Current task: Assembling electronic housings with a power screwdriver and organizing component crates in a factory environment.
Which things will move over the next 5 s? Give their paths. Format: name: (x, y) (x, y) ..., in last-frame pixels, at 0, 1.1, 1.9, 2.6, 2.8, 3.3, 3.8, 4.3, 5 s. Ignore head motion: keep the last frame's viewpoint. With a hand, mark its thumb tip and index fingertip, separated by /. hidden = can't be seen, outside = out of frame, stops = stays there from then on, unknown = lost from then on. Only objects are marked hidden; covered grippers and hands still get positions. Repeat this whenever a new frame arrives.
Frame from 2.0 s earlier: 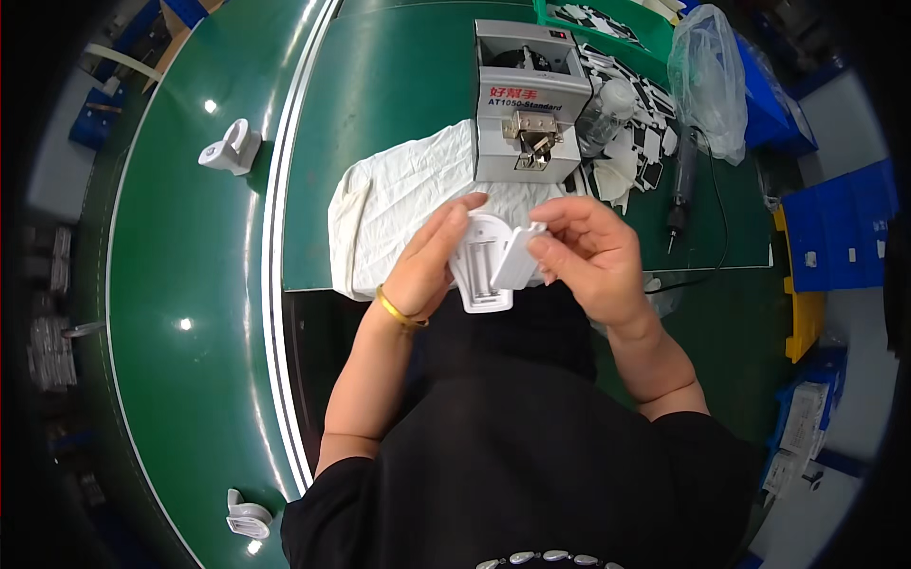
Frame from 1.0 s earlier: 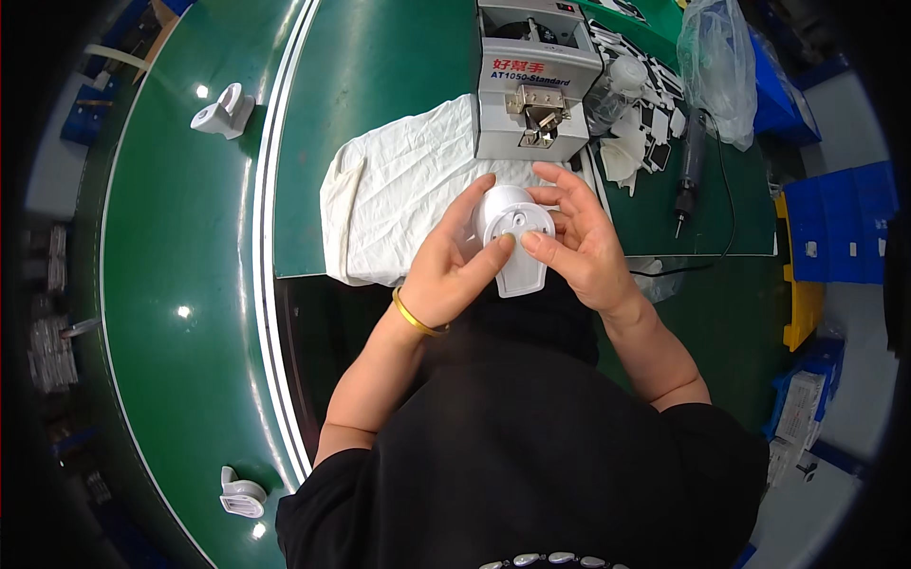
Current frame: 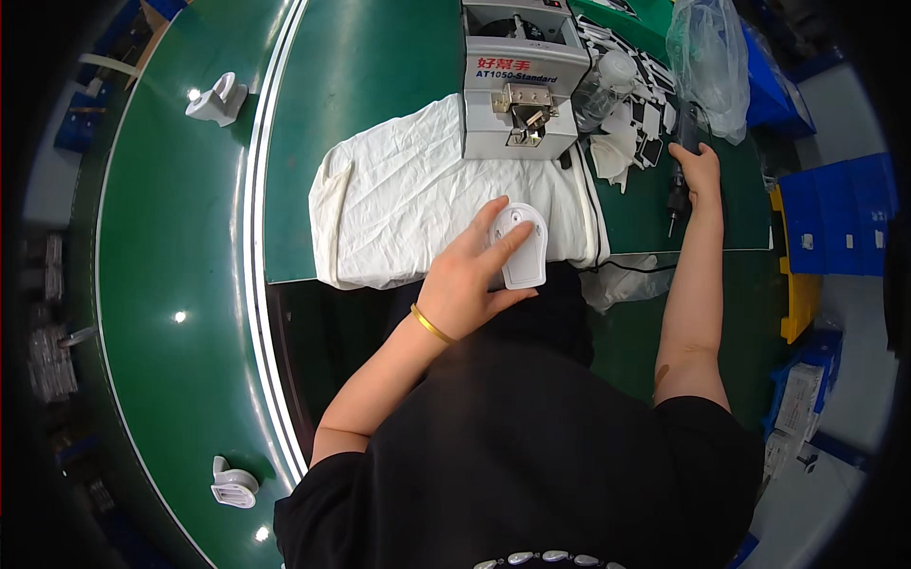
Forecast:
white plastic housing: (520, 245) (516, 237) (512, 239) (512, 241) (510, 240) (496, 235) (228, 142) (208, 129) (208, 129)
white plastic housing: (233, 484) (233, 484) (233, 484) (233, 484) (233, 484) (233, 484) (233, 484) (233, 484) (213, 347)
white battery cover: (524, 256) (525, 250) (522, 250) (522, 252) (520, 251) (505, 244) hidden hidden hidden
dark electric screwdriver: (685, 156) outside (449, 98) (278, 109) (177, 150) (695, 138) (686, 163) (701, 162) (699, 154)
left hand: (523, 296)/(532, 228) (528, 284)/(539, 235) (528, 283)/(536, 233) (528, 283)/(537, 234) (527, 283)/(536, 233) (495, 284)/(531, 270) (256, 174)/(236, 173) (207, 270)/(173, 258) (230, 363)/(193, 328)
right hand: (673, 142)/(693, 143) (523, 11)/outside (565, 143)/(585, 76) (535, 154)/(557, 90) (533, 149)/(555, 89) (677, 120)/(686, 124) (675, 143)/(680, 141) (677, 149)/(697, 139) (642, 153)/(651, 144)

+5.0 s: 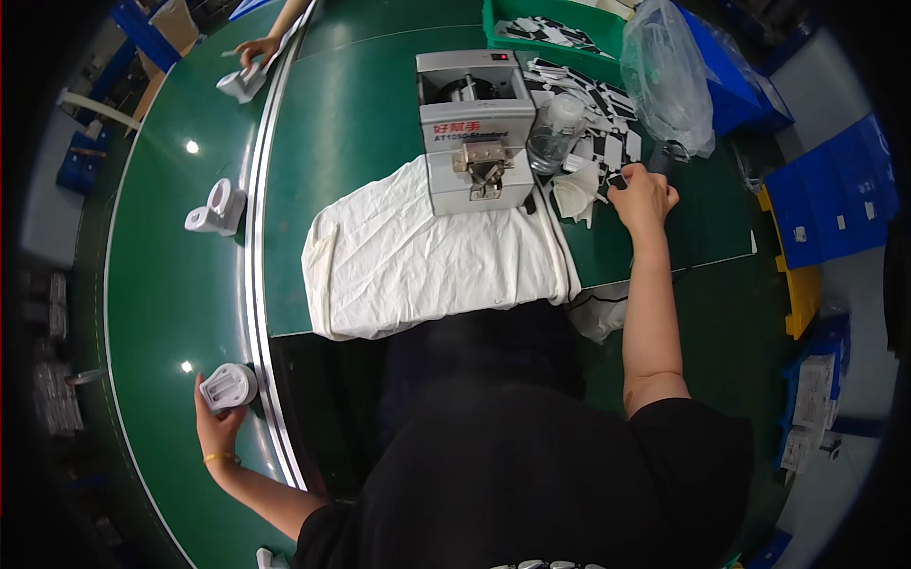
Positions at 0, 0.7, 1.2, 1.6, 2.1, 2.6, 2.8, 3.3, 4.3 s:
white plastic housing: (228, 388) (346, 301) (461, 274) (469, 279) (472, 274) (493, 286) (483, 298) (495, 293) (496, 290)
white battery cover: (616, 181) (558, 198) (475, 279) (478, 288) (489, 294) (504, 297) (497, 305) (504, 303) (508, 302)
dark electric screwdriver: (659, 171) (659, 171) (659, 171) (659, 171) (659, 171) (659, 171) (659, 171) (657, 193) (460, 73)
left hand: (243, 406)/(208, 372) (391, 307)/(345, 281) (489, 289)/(436, 229) (490, 284)/(445, 234) (478, 292)/(437, 228) (518, 334)/(453, 233) (509, 342)/(454, 241) (502, 333)/(515, 292) (514, 333)/(516, 288)
right hand: (618, 189)/(627, 178) (564, 216)/(567, 184) (491, 278)/(482, 226) (497, 274)/(489, 242) (491, 287)/(492, 225) (512, 284)/(507, 235) (607, 200)/(621, 173) (653, 186)/(655, 170) (485, 73)/(510, 28)

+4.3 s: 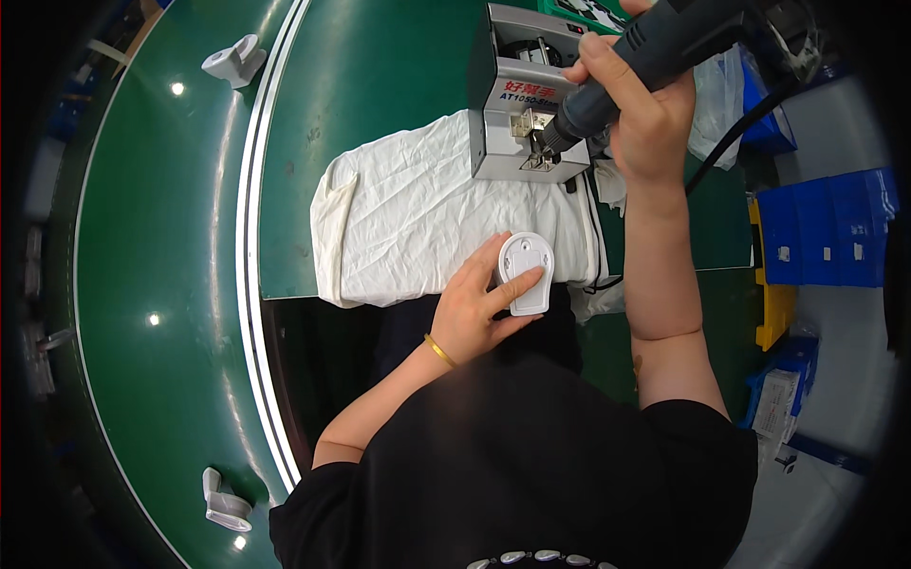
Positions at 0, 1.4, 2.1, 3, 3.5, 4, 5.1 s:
white plastic housing: (525, 273) hidden (518, 267) (179, 173) (227, 81) stops
white plastic housing: (225, 502) (225, 502) (225, 502) (225, 502) (225, 502) (196, 426) (516, 261)
dark electric screwdriver: (641, 60) (637, 219) (717, 181) (668, 195) (690, 208) hidden (683, 207)
right hand: (596, 49)/(622, 10) (582, 214)/(613, 148) (696, 146)/(700, 138) (667, 177)/(684, 178) (688, 172)/(708, 162) (629, 146)/(641, 146) (535, 220)/(524, 204)

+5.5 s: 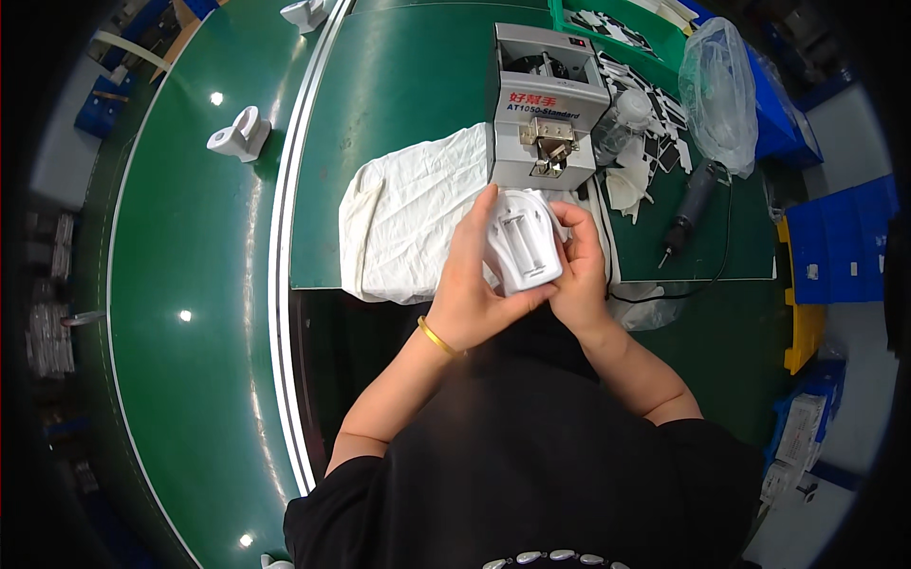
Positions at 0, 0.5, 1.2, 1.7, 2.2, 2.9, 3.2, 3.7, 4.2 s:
white plastic housing: (521, 242) (525, 295) (537, 283) (533, 272) (553, 270) stops
white battery cover: hidden (615, 208) (550, 294) (535, 291) (559, 280) (548, 282) (556, 280) (559, 279) (552, 282)
dark electric screwdriver: (690, 206) (690, 206) (690, 206) (690, 206) (690, 206) (707, 206) (733, 156) (636, 22) (661, 82)
left hand: (542, 300)/(484, 187) (544, 350)/(491, 206) (546, 335)/(508, 204) (543, 313)/(503, 196) (570, 316)/(522, 197) (554, 319)/(534, 229) (562, 317)/(541, 232) (565, 318)/(547, 244) (557, 316)/(564, 267)
right hand: (544, 231)/(546, 206) (622, 221)/(624, 194) (562, 295)/(557, 255) (550, 271)/(546, 212) (569, 251)/(567, 198) (698, 192)/(699, 189) (729, 141)/(728, 120) (586, 64)/(609, 11) (617, 74)/(627, 41)

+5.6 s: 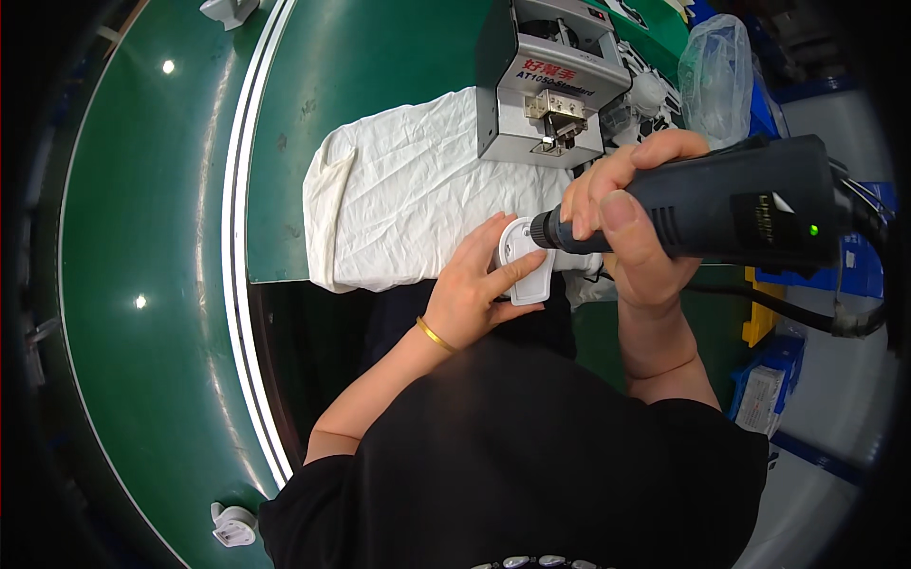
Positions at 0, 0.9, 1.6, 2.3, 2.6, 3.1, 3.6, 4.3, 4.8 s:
white plastic housing: (525, 262) (529, 263) (513, 226) (534, 260) (530, 259) (520, 260) stops
white battery cover: (528, 273) (518, 266) (507, 231) (524, 263) (525, 259) (523, 264) stops
small white wiping cloth: (618, 170) (618, 170) (620, 169) (657, 99) (646, 96) (623, 218) (551, 308) (559, 308) (545, 240)
left hand: (530, 304)/(545, 254) (519, 301)/(513, 220) (525, 276)/(458, 165) (522, 296)/(503, 211) (526, 294)/(501, 208) (525, 296)/(489, 207) (522, 291)/(477, 200) stops
right hand: (598, 200)/(630, 141) (679, 165)/(683, 169) (614, 167)/(620, 159) (658, 98)/(654, 83) (651, 98)/(641, 83) (642, 199)/(622, 181) (561, 304)/(537, 297) (575, 304)/(553, 296) (550, 237)/(528, 224)

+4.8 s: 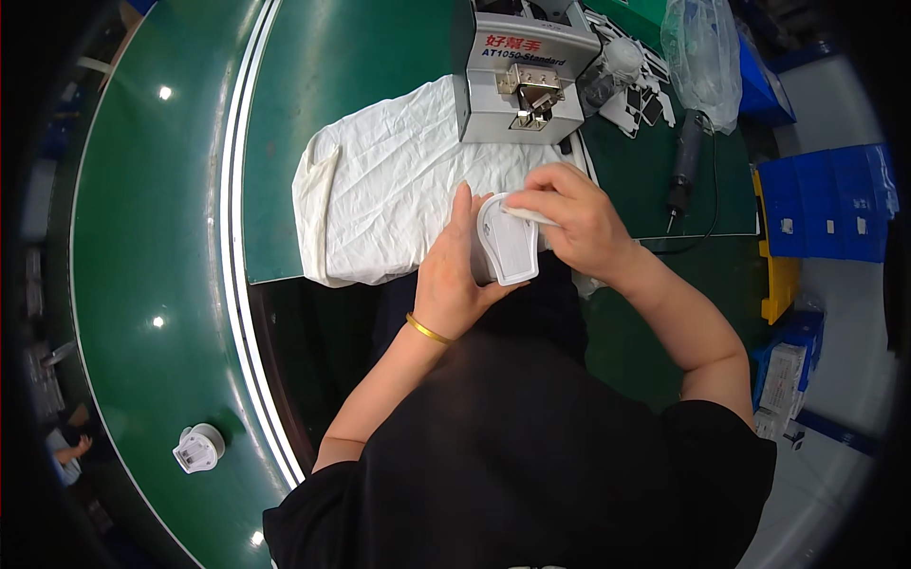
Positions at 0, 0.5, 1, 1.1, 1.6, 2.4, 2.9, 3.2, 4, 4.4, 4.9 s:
white plastic housing: (507, 239) (476, 216) (495, 218) (480, 225) (126, 191) (165, 119) stops
white plastic housing: (199, 448) (199, 448) (199, 448) (199, 448) (199, 448) (184, 415) (211, 411) (381, 252) (501, 226) (515, 226) (520, 239)
white battery cover: hidden hidden hidden hidden hidden (610, 115) (649, 112) (568, 176) (507, 238) (520, 250) (525, 250)
small white wiping cloth: (535, 218) (557, 167) stops
left hand: (521, 277)/(458, 184) (473, 233)/(409, 166) (451, 245)/(435, 162) (428, 245)/(449, 190) (200, 179)/(175, 193) (200, 406)/(157, 386) (240, 411)/(182, 342) (402, 320)/(335, 176) (511, 296)/(496, 167) (518, 240)/(512, 184) (537, 303)/(495, 171)
right hand: (541, 214)/(515, 202) (547, 192)/(551, 151) (509, 247)/(500, 195) (502, 256)/(492, 200) (518, 245)/(506, 209) (615, 129)/(626, 115) (653, 118)/(660, 102) (591, 168)/(593, 120) (518, 232)/(513, 157) (531, 229)/(529, 147) (626, 143)/(642, 105)

